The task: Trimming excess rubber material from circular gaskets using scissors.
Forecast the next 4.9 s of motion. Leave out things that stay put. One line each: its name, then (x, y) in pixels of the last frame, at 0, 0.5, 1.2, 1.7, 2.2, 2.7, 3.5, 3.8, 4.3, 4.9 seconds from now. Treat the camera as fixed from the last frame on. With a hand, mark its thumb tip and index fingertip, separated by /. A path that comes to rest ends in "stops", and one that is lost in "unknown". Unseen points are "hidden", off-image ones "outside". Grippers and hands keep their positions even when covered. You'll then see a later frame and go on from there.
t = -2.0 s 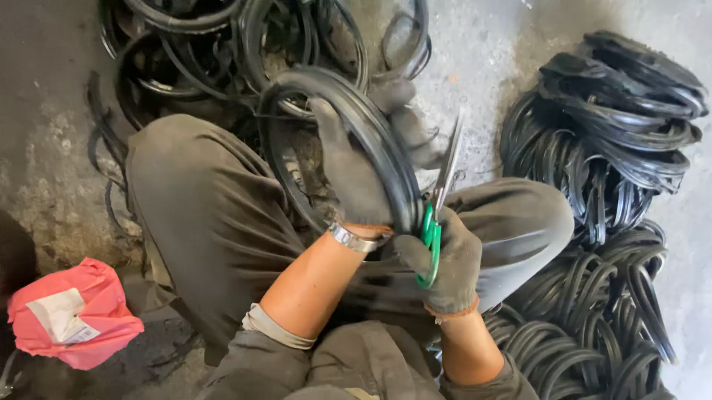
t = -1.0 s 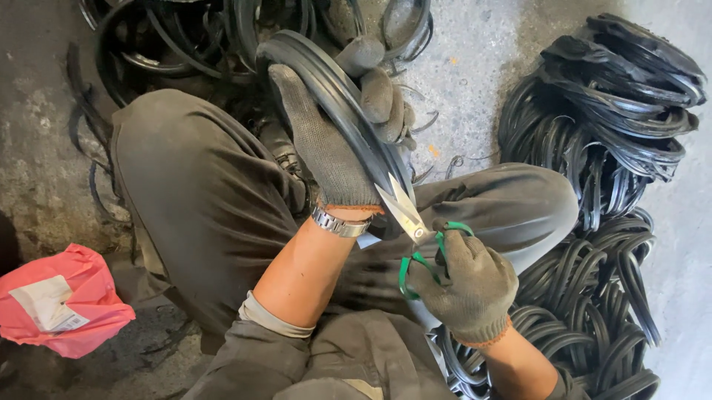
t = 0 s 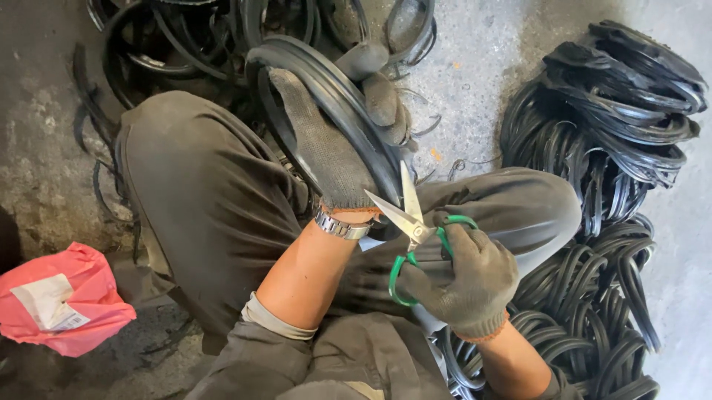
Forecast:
black rubber ring gasket: (334, 126) (336, 125) (334, 125) (332, 125) (327, 116) (329, 119) (344, 120) (360, 123) (331, 135) (331, 133)
green-handled scissors: (418, 232) (418, 223) (424, 227) (425, 224) (433, 229) (429, 226) (469, 210) (432, 202) (441, 220) (416, 230)
left hand: (280, 85)/(383, 72) (284, 85)/(384, 75) (281, 80)/(386, 67) (276, 81)/(383, 68) (273, 80)/(380, 71) (285, 92)/(385, 85) (319, 95)/(423, 91) (299, 102)/(421, 86) (248, 85)/(365, 82) (278, 83)/(344, 82)
right hand: (400, 265)/(439, 225) (407, 264)/(437, 221) (421, 258)/(448, 228) (421, 256)/(445, 231) (436, 258)/(455, 233) (425, 256)/(453, 234) (458, 224)/(466, 194) (410, 228)/(427, 195) (437, 244)/(444, 212) (409, 262)/(438, 228)

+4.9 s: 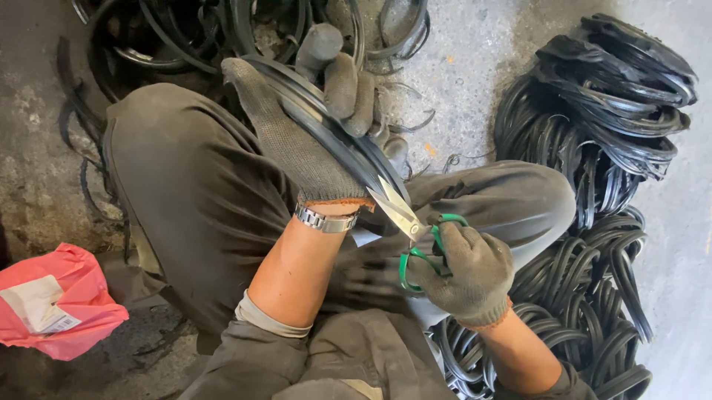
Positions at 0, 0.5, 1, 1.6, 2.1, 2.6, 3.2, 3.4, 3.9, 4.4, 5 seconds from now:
black rubber ring gasket: (328, 128) (329, 131) (332, 131) (326, 128) (318, 130) (320, 120) (316, 120) (318, 120) (324, 116) (326, 120) (329, 120)
green-handled scissors: (414, 228) (416, 223) (444, 219) (418, 228) (420, 223) (432, 231) (428, 224) (427, 220) (429, 220) (428, 216) (434, 218)
left hand: (272, 76)/(341, 76) (270, 78)/(333, 102) (231, 91)/(335, 72) (260, 78)/(341, 98) (236, 72)/(333, 77) (240, 75)/(359, 63) (256, 84)/(376, 74) (257, 84)/(382, 78) (267, 90)/(388, 85) (313, 206)/(373, 202) (310, 256)/(369, 251)
right hand: (407, 260)/(436, 225) (405, 259)/(438, 231) (444, 242)/(454, 220) (413, 261)/(441, 225) (417, 252)/(445, 224) (435, 259)/(453, 226) (424, 253)/(453, 221) (425, 255)/(455, 221) (424, 252)/(451, 219) (422, 249)/(448, 219) (430, 251)/(462, 219)

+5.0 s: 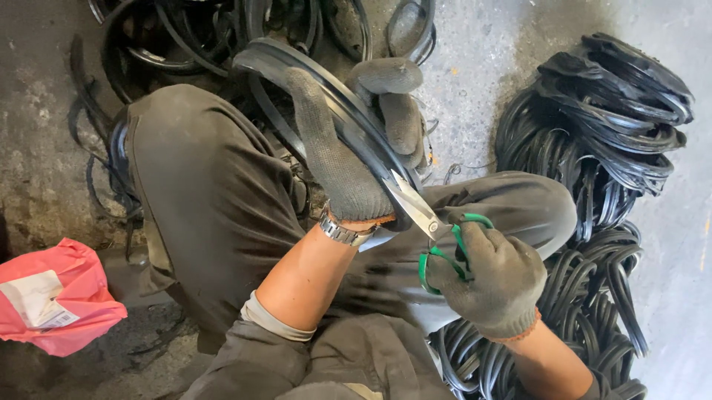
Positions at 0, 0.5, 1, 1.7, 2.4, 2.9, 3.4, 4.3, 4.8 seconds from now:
black rubber ring gasket: (332, 128) (326, 128) (328, 125) (325, 125) (327, 125) (330, 122) (342, 118) (372, 103) (378, 105)
green-handled scissors: (433, 227) (433, 223) (437, 223) (451, 228) (440, 220) (438, 218) (457, 216) (399, 225) (402, 218)
left hand: (309, 261)/(367, 258) (294, 91)/(409, 89) (307, 91)/(426, 97) (315, 98)/(413, 100) (333, 102)/(423, 101) (343, 103)/(426, 111) (337, 74)/(408, 78) (356, 75)/(369, 59) (364, 74)/(380, 77)
right hand: (429, 259)/(460, 228) (435, 251)/(460, 230) (435, 251)/(462, 235) (448, 255)/(463, 230) (439, 248)/(461, 228) (432, 251)/(459, 217) (454, 242)/(463, 219) (391, 254)/(408, 235) (397, 245)/(412, 220)

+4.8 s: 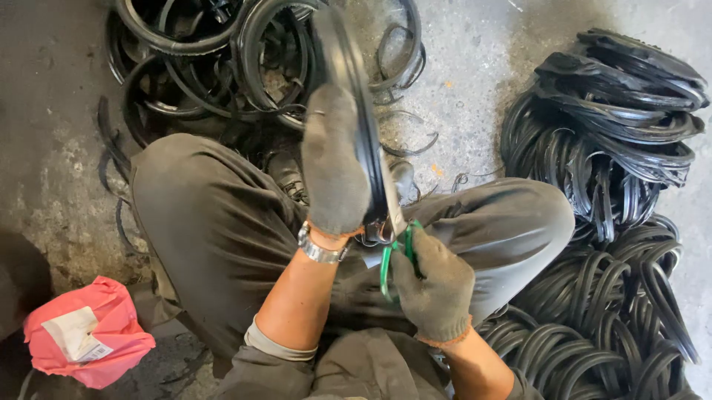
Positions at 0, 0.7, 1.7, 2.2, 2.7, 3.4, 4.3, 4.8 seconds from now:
black rubber ring gasket: (356, 122) (347, 132) (336, 115) (322, 102) (320, 108) (332, 112) (305, 101) (329, 109)
green-handled scissors: (398, 228) (390, 230) (380, 217) (384, 234) (368, 233) (390, 186) (371, 236) (374, 229)
left hand: (335, 96)/(357, 95) (326, 94)/(352, 103) (314, 85)/(342, 78) (307, 86)/(321, 71) (298, 84)/(320, 79) (323, 107)/(335, 101) (284, 71)/(298, 69) (301, 83)/(321, 81)
right hand: (396, 255)/(408, 229) (389, 256)/(390, 231) (382, 244)/(387, 224) (388, 253)/(383, 229) (370, 263)/(377, 234) (391, 207)/(389, 189) (375, 264)/(375, 238) (377, 258)/(374, 233)

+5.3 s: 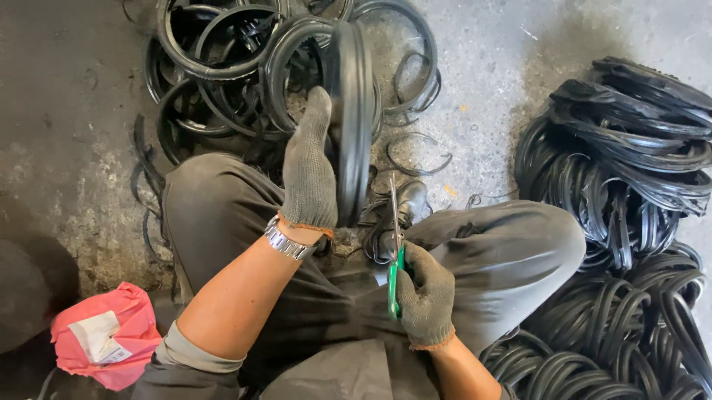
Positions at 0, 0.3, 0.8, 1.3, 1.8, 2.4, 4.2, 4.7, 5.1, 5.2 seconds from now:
black rubber ring gasket: (353, 122) (351, 126) (367, 85) (379, 126) (429, 67) (467, 53) (422, 196) (402, 107) (310, 91) (309, 93)
green-handled scissors: (398, 243) (405, 237) (468, 190) (452, 109) (546, 118) (566, 115) (573, 181) (531, 87) (457, 150) (450, 164)
left hand: (314, 97)/(350, 110) (342, 101)/(349, 108) (372, 151)/(356, 131) (353, 249)/(348, 195) (306, 72)/(272, 8) (356, 32)/(333, 17) (218, 188)/(224, 207) (250, 73)/(298, 79) (307, 66)/(332, 56) (306, 71)/(327, 69)
right hand: (398, 268)/(399, 241) (400, 262)/(399, 240) (432, 192)/(437, 198) (441, 106)/(424, 104) (545, 98)/(526, 92) (572, 79)/(556, 106) (627, 257)/(600, 221) (521, 83)/(511, 69) (455, 175)/(469, 153) (449, 189)/(462, 165)

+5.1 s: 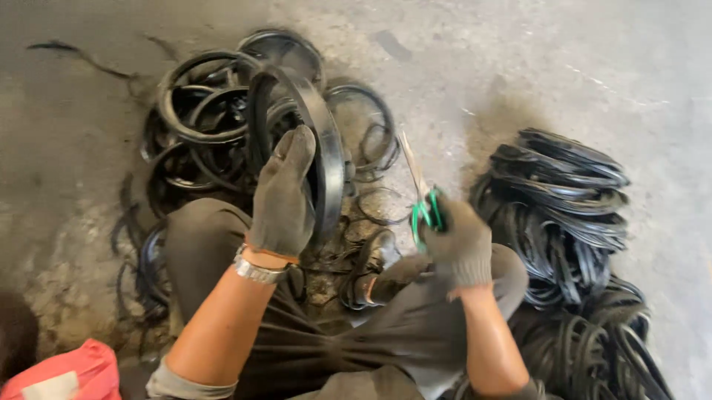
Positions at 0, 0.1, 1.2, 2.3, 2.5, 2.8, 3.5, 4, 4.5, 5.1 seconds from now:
black rubber ring gasket: (303, 153) (302, 155) (307, 175) (312, 175) (312, 176) (314, 176) stops
green-handled scissors: (424, 200) (419, 212) (369, 265) (378, 252) (372, 266) (373, 257) (385, 246) (374, 255) (371, 243) (385, 246)
left hand: (301, 134)/(321, 127) (300, 138)/(317, 136) (266, 134)/(312, 139) (274, 135)/(318, 141) (274, 141)/(314, 141) (277, 138)/(317, 142) (284, 141)/(324, 147) (284, 143)/(320, 145) (296, 150)/(318, 143) (284, 141)/(330, 140)
right hand: (424, 221)/(434, 202) (420, 233)/(429, 212) (371, 292)/(385, 265) (375, 275)/(390, 248) (374, 289)/(390, 261) (370, 285)/(392, 259) (385, 270)/(391, 246) (371, 283)/(391, 258) (368, 273)/(388, 249) (390, 267)/(389, 250)

